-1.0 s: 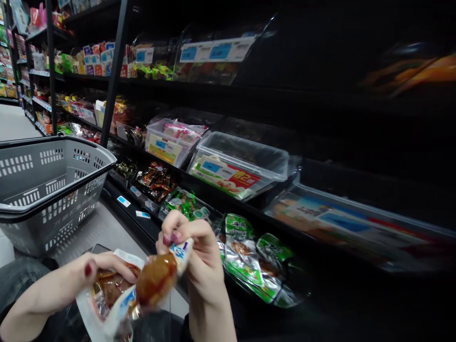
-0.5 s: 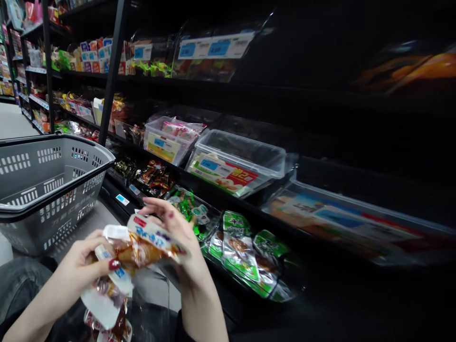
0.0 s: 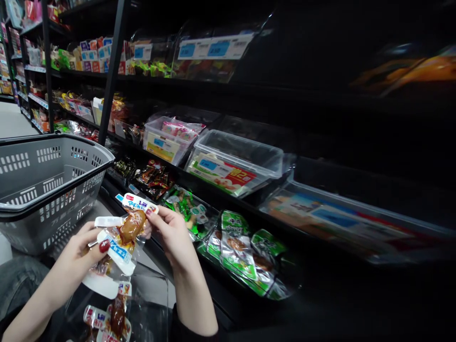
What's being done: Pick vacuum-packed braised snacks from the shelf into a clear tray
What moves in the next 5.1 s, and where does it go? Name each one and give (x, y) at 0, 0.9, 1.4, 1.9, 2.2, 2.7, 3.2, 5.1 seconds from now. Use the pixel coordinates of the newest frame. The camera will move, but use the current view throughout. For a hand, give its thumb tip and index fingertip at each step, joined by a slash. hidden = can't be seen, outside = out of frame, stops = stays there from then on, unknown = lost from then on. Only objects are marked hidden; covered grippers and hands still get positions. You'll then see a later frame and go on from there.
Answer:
blue-label braised snack packet: (130, 231) (163, 253) (150, 257) (164, 259) (162, 263) (148, 262) (122, 273) hidden
red-label braised snack packet: (104, 256) (111, 243) (114, 251) (123, 251) (118, 250) (118, 239) (109, 248) hidden
left hand: (113, 242)/(123, 238) (119, 250)/(102, 204) (106, 240)/(132, 257) (121, 272)/(106, 257) (121, 254)/(109, 248) (117, 255)/(111, 243) (124, 281)/(117, 231) unknown
right hand: (143, 209)/(145, 220) (151, 208)/(148, 215) (142, 213)/(140, 226) (157, 224)/(138, 225) (140, 219)/(149, 236) (151, 207)/(146, 227) (142, 221)/(133, 218) (138, 206)/(134, 210)

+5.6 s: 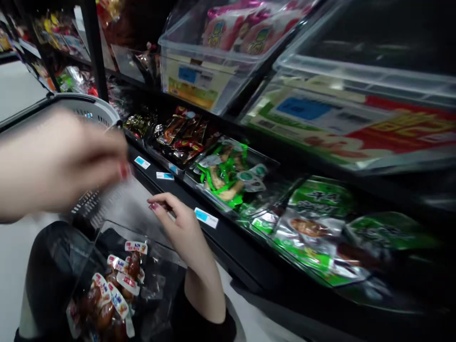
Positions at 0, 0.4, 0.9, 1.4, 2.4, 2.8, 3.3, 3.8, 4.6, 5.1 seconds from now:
red-label braised snack packet: (133, 265) (130, 269) (128, 271) (108, 256) (139, 254) (72, 259) (111, 251) (119, 254) (165, 224) (143, 239)
left hand: (117, 169)/(104, 168) (152, 262)/(149, 246) (133, 272)/(134, 272) (84, 264)/(104, 233) (103, 321)/(113, 255) (66, 303)/(79, 287) (90, 266)/(98, 268) (105, 249)/(93, 273) (111, 287)/(123, 266) (127, 268)/(124, 265)
right hand: (153, 204)/(147, 204) (172, 230)/(162, 228) (161, 239)/(151, 237) (107, 261)/(99, 255) (159, 254)/(152, 267) (150, 275)/(130, 277) (126, 293)/(122, 275) (131, 234)/(137, 258) (191, 228)/(189, 247) (167, 243)/(169, 267)

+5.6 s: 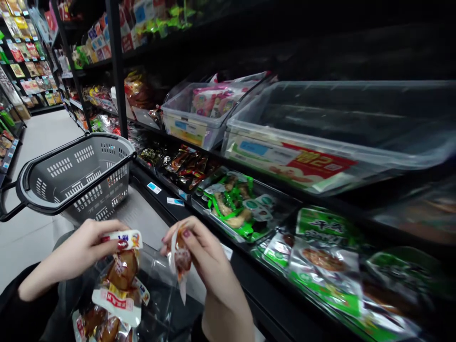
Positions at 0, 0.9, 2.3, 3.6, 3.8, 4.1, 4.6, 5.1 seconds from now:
red-label braised snack packet: (150, 248) (151, 278) (183, 251) (179, 238) (179, 235) (189, 235) (167, 233) (123, 237)
red-label braised snack packet: (122, 273) (121, 227) (117, 232) (99, 238) (104, 239) (117, 245) (111, 230) (109, 231)
left hand: (123, 239)/(132, 242) (120, 225)/(126, 220) (108, 237)/(115, 219) (92, 222)/(123, 220) (99, 222)/(123, 218) (114, 220)/(123, 222) (115, 222)/(106, 204) (134, 250)/(128, 219)

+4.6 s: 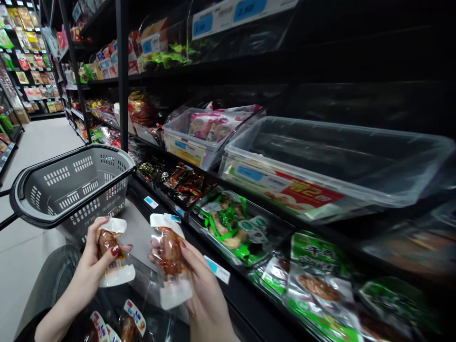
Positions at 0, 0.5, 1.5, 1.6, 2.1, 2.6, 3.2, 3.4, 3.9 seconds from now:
red-label braised snack packet: (170, 256) (124, 258) (124, 253) (124, 255) (137, 252) (138, 257) (142, 261) (168, 260) (142, 264)
red-label braised snack packet: (111, 250) (110, 251) (111, 247) (109, 248) (116, 248) (118, 286) (120, 282) (119, 261) (121, 258)
left hand: (116, 241)/(106, 220) (137, 275)/(129, 238) (136, 259)/(131, 240) (138, 266)/(129, 235) (132, 280)/(129, 240) (132, 268)/(133, 275) (133, 277)/(132, 272) (128, 271)/(125, 235) (121, 256)/(129, 236)
right hand: (177, 241)/(165, 232) (127, 250)/(123, 240) (134, 241)/(130, 244) (137, 247)/(135, 248) (138, 250)/(133, 235) (148, 246)/(137, 239) (151, 250)/(137, 254) (180, 242)/(161, 244) (148, 239)/(139, 237)

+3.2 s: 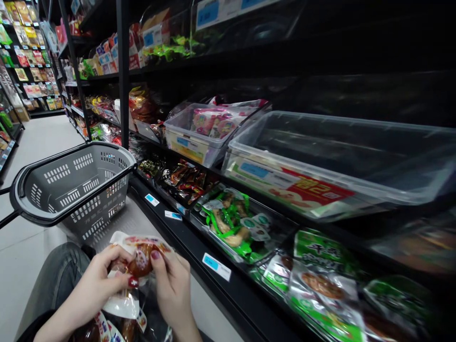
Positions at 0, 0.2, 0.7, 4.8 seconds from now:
red-label braised snack packet: (142, 259) (170, 258) (143, 262) hidden
red-label braised snack packet: (121, 280) (120, 260) (121, 257) hidden
left hand: (134, 275)/(133, 270) (128, 270)/(126, 233) (121, 254)/(129, 234) outside
right hand: (152, 248)/(138, 252) (182, 240)/(162, 242) (148, 237)/(140, 235) (179, 249)/(170, 250)

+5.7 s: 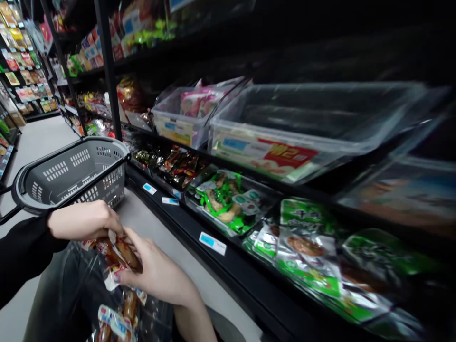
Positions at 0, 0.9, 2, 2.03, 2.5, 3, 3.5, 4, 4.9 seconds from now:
red-label braised snack packet: (107, 252) (96, 218) (102, 226) (102, 226) (100, 220) (95, 250) (111, 246) (110, 233) (104, 232)
blue-label braised snack packet: (125, 253) (151, 216) (147, 219) (147, 219) (143, 219) (138, 222) (144, 223) (168, 217) (133, 234)
left hand: (114, 232)/(122, 249) (95, 206)/(107, 205) (101, 220)/(110, 211) (101, 219)/(111, 211) (104, 231)/(106, 207) (94, 239)/(107, 238) (105, 246)/(126, 240) (108, 235)/(120, 230) (113, 246)/(98, 210)
right hand: (113, 277)/(114, 236) (140, 215)/(138, 205) (138, 219)/(137, 211) (138, 219)/(137, 211) (132, 220)/(133, 212) (121, 232)/(126, 219) (126, 222)/(137, 223) (149, 210)/(159, 208) (114, 237)/(127, 223)

